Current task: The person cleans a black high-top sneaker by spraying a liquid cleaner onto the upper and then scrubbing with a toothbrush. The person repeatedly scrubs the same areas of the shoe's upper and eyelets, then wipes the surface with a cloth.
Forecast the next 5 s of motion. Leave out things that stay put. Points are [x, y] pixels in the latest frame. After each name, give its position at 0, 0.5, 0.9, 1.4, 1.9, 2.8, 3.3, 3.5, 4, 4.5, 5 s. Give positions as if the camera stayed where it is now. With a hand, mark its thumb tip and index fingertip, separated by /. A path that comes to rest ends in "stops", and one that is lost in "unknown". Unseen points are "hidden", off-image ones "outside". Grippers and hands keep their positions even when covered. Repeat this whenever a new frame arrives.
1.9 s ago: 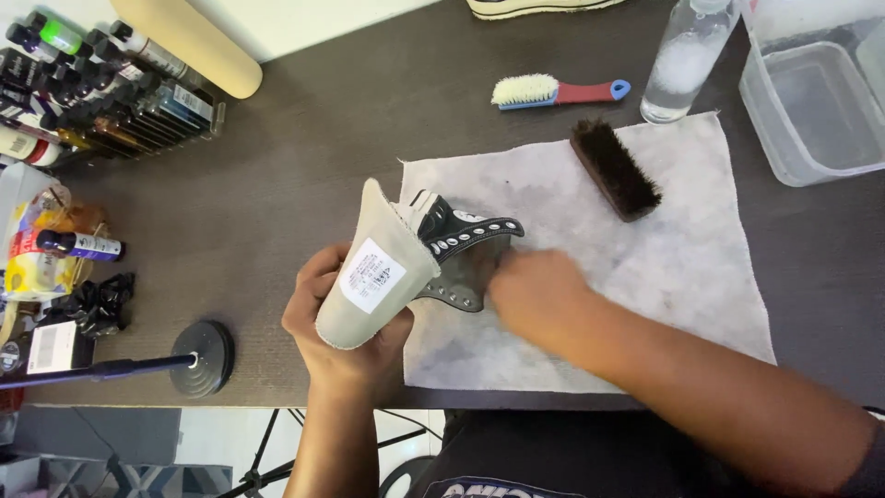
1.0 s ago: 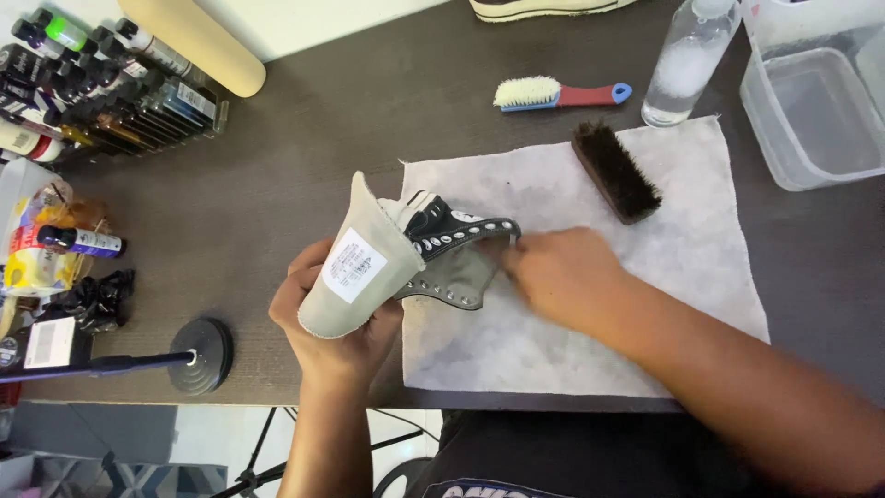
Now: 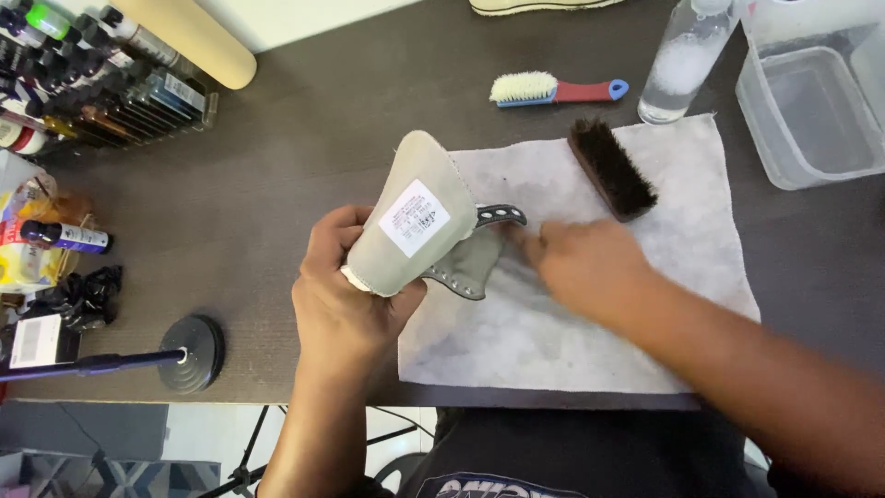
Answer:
black high-top sneaker: [426, 235] [446, 219] [451, 215] [451, 217] [446, 214] [450, 224] [447, 227] [445, 222] [446, 223] [438, 227] [435, 226]
pink and purple toothbrush: [506, 232] [489, 254] [513, 234] [482, 255] hidden hidden hidden hidden [491, 249] [500, 256] [501, 254]
left hand: [404, 267]/[374, 238] [424, 251]/[382, 229] [423, 248]/[384, 228] [422, 250]/[385, 227] [419, 247]/[384, 224] [427, 252]/[388, 230] [426, 257]/[389, 234] [422, 256]/[385, 233] [435, 275]/[380, 232] [425, 285]/[383, 242] [418, 283]/[380, 227]
right hand: [542, 256]/[533, 243] [518, 279]/[500, 257] [535, 257]/[522, 233] [509, 283]/[497, 265] [504, 275]/[489, 260] [528, 297]/[521, 283] [549, 263]/[541, 253] [525, 288]/[518, 272] [544, 298]/[496, 244] [548, 306]/[502, 246] [528, 291]/[495, 265]

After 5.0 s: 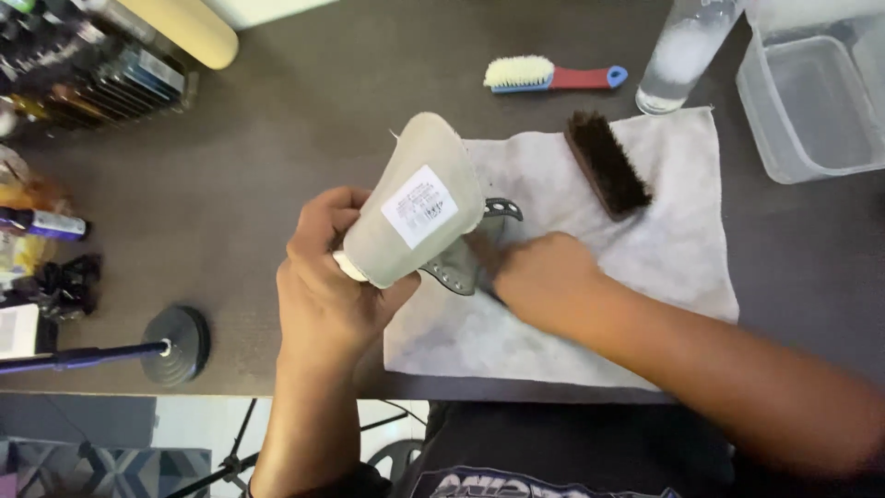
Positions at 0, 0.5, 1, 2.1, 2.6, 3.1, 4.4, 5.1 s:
black high-top sneaker: [426, 219] [420, 218] [428, 216] [430, 210] [420, 214] [419, 217] [407, 208] [406, 176]
pink and purple toothbrush: [493, 246] [494, 244] hidden hidden [483, 250] hidden [472, 246] [460, 229]
left hand: [408, 278]/[368, 219] [403, 278]/[363, 230] [412, 274]/[355, 223] [405, 257]/[347, 206] [401, 267]/[335, 215] [399, 266]/[336, 215] [378, 259]/[323, 203] [383, 224]/[325, 158]
right hand: [520, 284]/[487, 257] [553, 294]/[503, 240] [520, 270]/[477, 224] [512, 275]/[459, 229] [542, 290]/[484, 249] [511, 279]/[465, 231] [530, 308]/[491, 280] [530, 263]/[525, 275]

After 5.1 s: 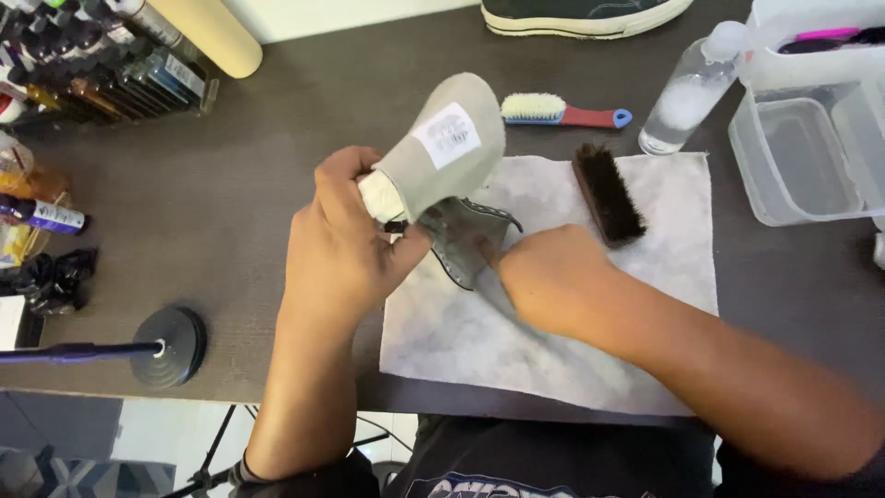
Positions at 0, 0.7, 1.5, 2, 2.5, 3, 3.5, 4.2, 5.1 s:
black high-top sneaker: [440, 190] [447, 165] [451, 165] [444, 163] [439, 162] [446, 172] [449, 181] [450, 187] [460, 179]
pink and purple toothbrush: [471, 245] [461, 228] [470, 236] [481, 226] [472, 238] [463, 249] [490, 233] [476, 254] [491, 245]
left hand: [413, 233]/[367, 167] [430, 200]/[372, 141] [423, 210]/[374, 150] [424, 209]/[369, 147] [414, 209]/[365, 147] [426, 214]/[375, 152] [424, 224]/[375, 162] [422, 235]/[376, 172] [432, 233]/[385, 164]
right hand: [539, 282]/[534, 293] [519, 275]/[523, 284] [517, 274]/[526, 284] [511, 257]/[491, 226] [541, 242]/[496, 205] [518, 285]/[479, 253] [537, 277]/[500, 228] [528, 316]/[473, 252] [541, 301]/[506, 247]

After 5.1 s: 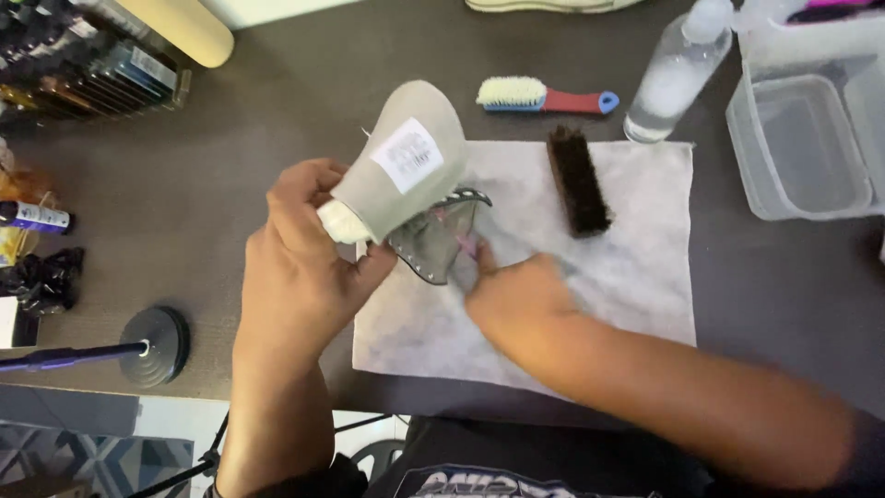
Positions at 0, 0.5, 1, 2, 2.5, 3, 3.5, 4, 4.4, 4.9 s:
black high-top sneaker: [409, 191] [384, 199] [375, 210] [352, 231] [350, 236] [340, 236] [322, 231] [323, 229] [358, 246] [351, 236]
pink and purple toothbrush: [467, 246] [486, 268] [576, 281] [660, 253] stops
small white wiping cloth: outside outside outside outside outside [501, 305] [455, 346] hidden hidden hidden
left hand: [384, 248]/[323, 180] [360, 244]/[292, 194] [352, 262]/[290, 200] [347, 261]/[314, 239] [329, 268]/[262, 236] [322, 279]/[250, 232] [314, 269]/[249, 243] [306, 262]/[237, 238] [351, 261]/[283, 247] [335, 261]/[276, 237]
right hand: [516, 307]/[483, 248] [527, 304]/[508, 272] [613, 335]/[593, 293] outside outside [528, 331]/[543, 297] [368, 261]/[372, 265] [385, 261]/[374, 248] [382, 248]/[383, 245] [374, 252]/[385, 255]

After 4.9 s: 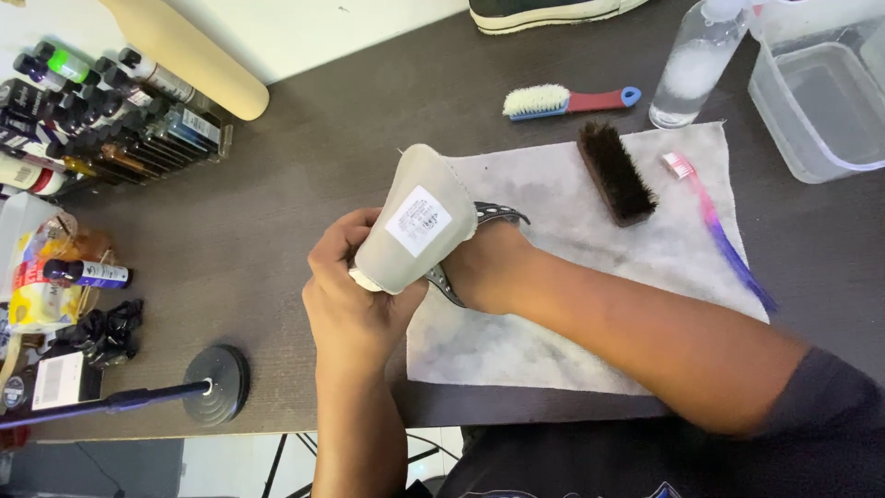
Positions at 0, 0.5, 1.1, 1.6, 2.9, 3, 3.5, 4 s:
black high-top sneaker: [426, 232] [420, 227] [428, 232] [424, 235] [431, 239] [430, 238] [445, 239] [441, 238]
small white wiping cloth: hidden hidden [544, 330] [527, 339] [530, 341] [524, 341] [520, 323] [532, 341]
left hand: [410, 260]/[362, 237] [404, 259]/[353, 231] [408, 262]/[361, 233] [410, 266]/[359, 238] [412, 267]/[366, 241] [415, 267]/[369, 242] [429, 258]/[385, 244] [420, 259]/[377, 239]
right hand: [433, 257]/[442, 261] [437, 256]/[456, 266] [509, 281]/[483, 264] [488, 283]/[475, 263] [530, 302]/[502, 284] [511, 286]/[485, 269] [469, 264]/[438, 244] [533, 305]/[490, 278]

